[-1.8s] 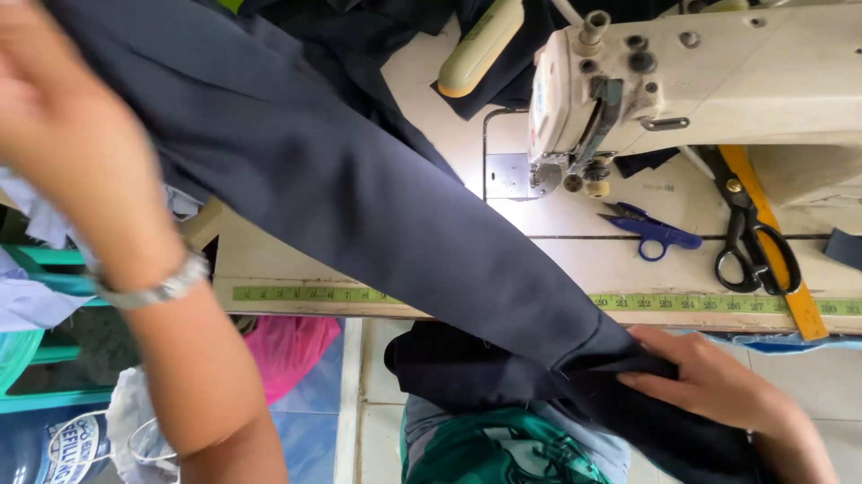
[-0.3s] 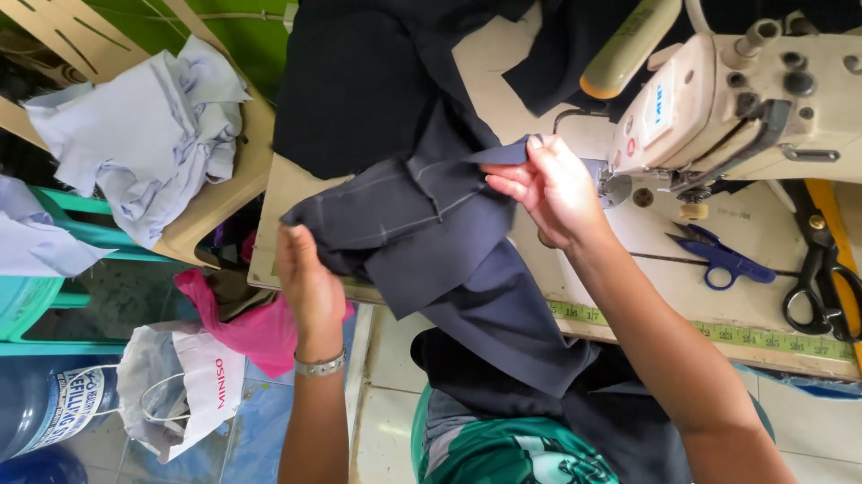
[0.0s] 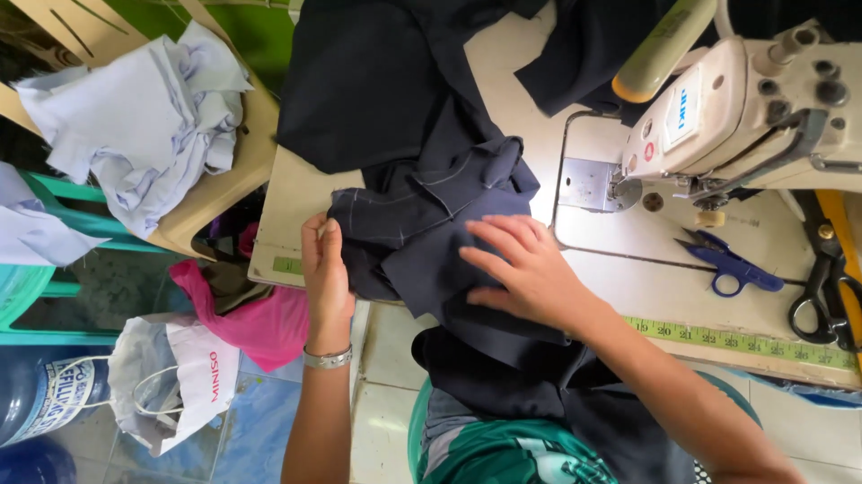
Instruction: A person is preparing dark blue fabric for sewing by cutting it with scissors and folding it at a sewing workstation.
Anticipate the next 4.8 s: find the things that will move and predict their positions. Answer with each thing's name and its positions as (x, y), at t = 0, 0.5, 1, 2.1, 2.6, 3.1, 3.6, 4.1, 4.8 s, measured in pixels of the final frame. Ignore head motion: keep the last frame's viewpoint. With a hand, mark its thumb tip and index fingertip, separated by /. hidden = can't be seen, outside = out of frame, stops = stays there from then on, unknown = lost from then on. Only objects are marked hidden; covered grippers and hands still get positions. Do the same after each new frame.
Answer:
dark blue trouser panel with pocket: (444, 242) (455, 243) (446, 247) hidden (446, 192) (507, 213) (496, 211) (501, 204) (547, 235)
left hand: (327, 226)/(339, 226) (416, 271)/(412, 263) (385, 222)/(362, 209) unknown
right hand: (465, 299)/(465, 244) (498, 242)/(484, 232) (436, 205)/(447, 155) outside (568, 258)/(568, 258) (568, 270)/(579, 240) (570, 306)/(570, 272) (574, 300)/(577, 269) (579, 298)/(574, 263)

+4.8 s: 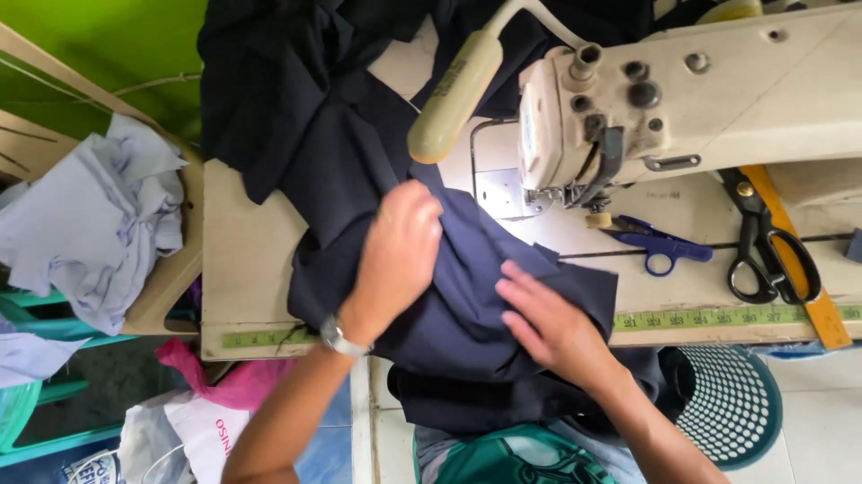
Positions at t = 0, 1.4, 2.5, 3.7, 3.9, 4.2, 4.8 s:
dark blue trouser panel with pocket: (451, 269) (440, 262) (425, 246) (400, 316) (410, 288) (411, 288) (395, 279)
left hand: (407, 201)/(401, 169) (487, 193)/(499, 162) (386, 318)/(400, 295) (298, 194)/(319, 170) (409, 216)/(420, 170) (399, 266)/(414, 235) (525, 237)/(530, 216)
right hand: (501, 321)/(487, 288) (560, 225)/(572, 223) (511, 372)/(500, 317) (534, 350)/(511, 348) (574, 277)/(576, 258) (565, 216)/(567, 195) (542, 227)/(554, 229)

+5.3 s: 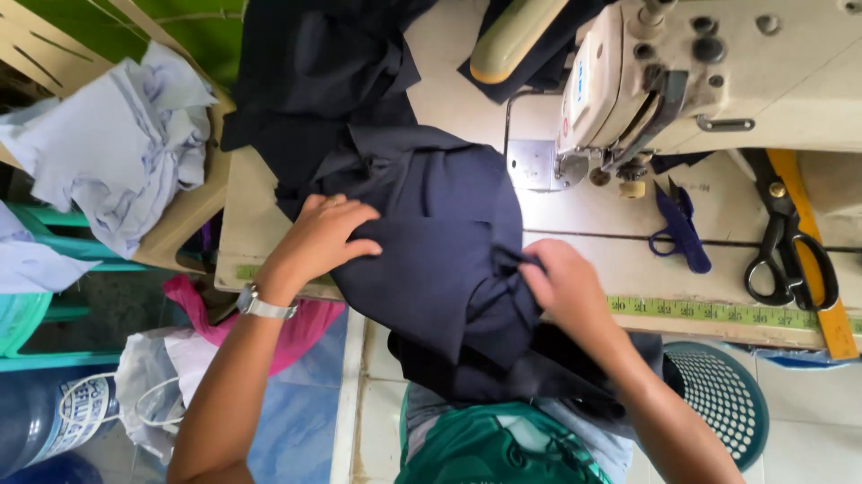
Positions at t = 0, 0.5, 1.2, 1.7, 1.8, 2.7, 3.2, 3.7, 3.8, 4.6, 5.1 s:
dark blue trouser panel with pocket: (424, 242) (443, 233) (481, 236) (481, 233) (473, 234) (433, 213) (444, 205) (417, 206) (414, 201) (419, 206) (406, 197)
left hand: (376, 243)/(377, 215) (349, 219)/(357, 221) (476, 323)/(465, 321) (312, 221)/(332, 193) (274, 209)/(302, 174) (345, 95)/(335, 45) (447, 292)/(469, 287) (246, 183)/(240, 142) (197, 133)/(188, 101) (218, 155)/(221, 155) (425, 246)/(428, 238)
right hand: (523, 274)/(522, 261) (545, 256)/(538, 243) (545, 389)/(556, 333) (593, 264)/(648, 223) (604, 248)/(614, 241) (671, 273)/(669, 257) (839, 352)/(791, 332) (517, 267)/(511, 233) (526, 265)/(533, 229) (513, 247)/(537, 203) (462, 264)/(472, 216)

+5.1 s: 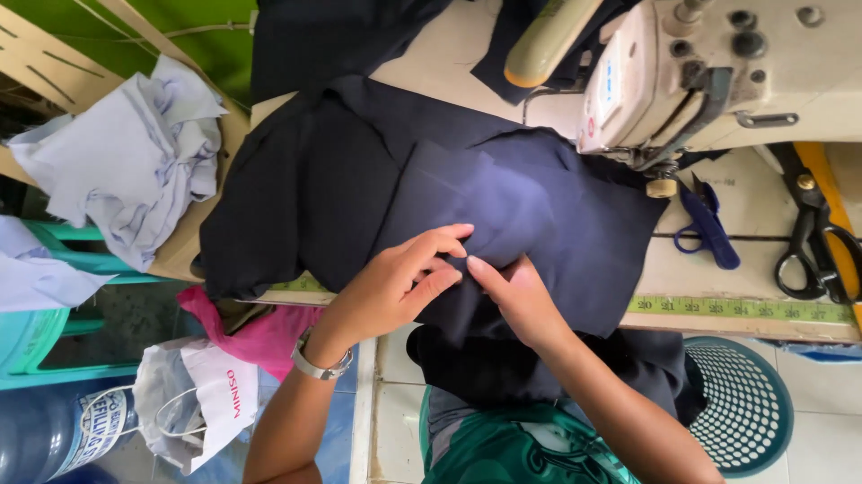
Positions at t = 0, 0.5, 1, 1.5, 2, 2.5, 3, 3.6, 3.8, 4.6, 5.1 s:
dark blue trouser panel with pocket: (424, 208) (437, 211) (445, 216) (443, 215) (447, 207) (446, 213) (437, 214) (435, 212) (437, 209) (433, 214) (437, 216)
left hand: (448, 259)/(450, 250) (429, 206)/(420, 208) (433, 203)/(420, 201) (440, 213)/(428, 212) (426, 206)/(423, 206) (427, 203)/(425, 201) (426, 209)/(414, 219) (407, 207)/(402, 197) (398, 204)/(398, 195) (512, 252)/(518, 212) (466, 228)/(474, 206)
right hand: (482, 274)/(489, 224) (566, 253)/(582, 241) (605, 281)/(624, 281) (602, 264)/(628, 274) (532, 305)/(540, 286) (613, 258)/(633, 255) (609, 261)/(623, 254) (620, 273)/(641, 243) (642, 254)/(651, 235) (696, 286)/(693, 266) (732, 247)/(735, 240)

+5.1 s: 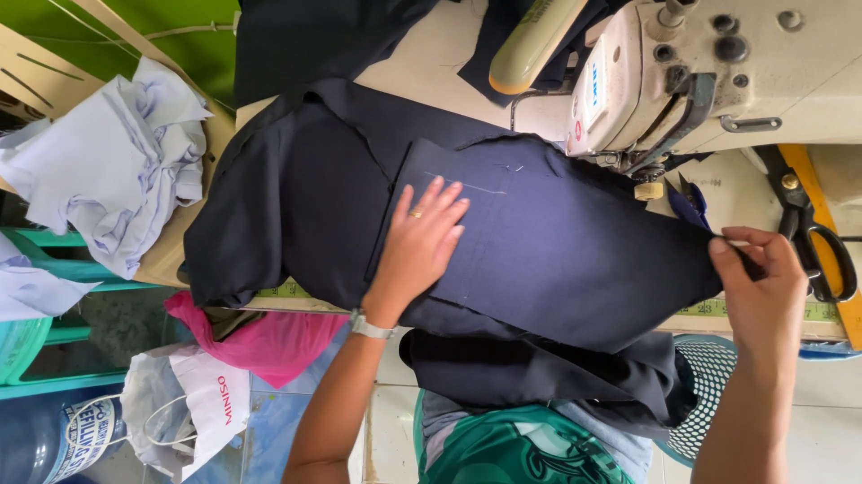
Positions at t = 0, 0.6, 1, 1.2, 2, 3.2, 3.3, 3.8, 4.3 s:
left hand: (461, 227)/(469, 204) (384, 200)/(386, 179) (396, 198)/(394, 178) (395, 199)/(396, 178) (426, 210)/(417, 178) (414, 230)/(394, 205) (412, 232)/(393, 205) (395, 226)/(380, 199) unknown
right hand: (724, 242)/(728, 235) (729, 261)/(734, 266) (680, 283)/(691, 259) (711, 267)/(717, 258) (548, 279)/(567, 238) (565, 220)/(556, 208) (558, 218)/(547, 205) (537, 245)/(532, 223) (523, 256)/(516, 228)

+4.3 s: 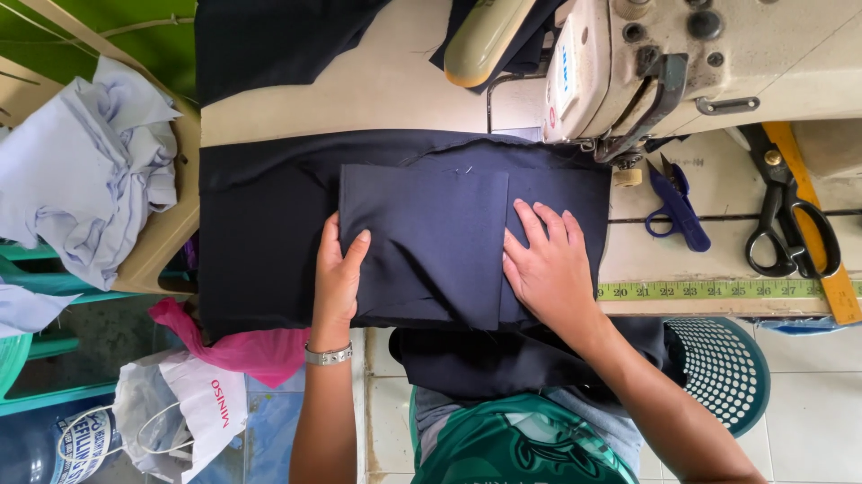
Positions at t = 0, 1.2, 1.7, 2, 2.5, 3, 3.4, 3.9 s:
right hand: (503, 251)/(496, 222) (516, 203)/(526, 168) (459, 263)/(477, 215) (476, 266)/(497, 217) (470, 268)/(491, 218) (471, 267)/(491, 219) (474, 269)/(494, 220) (518, 269)/(527, 227)

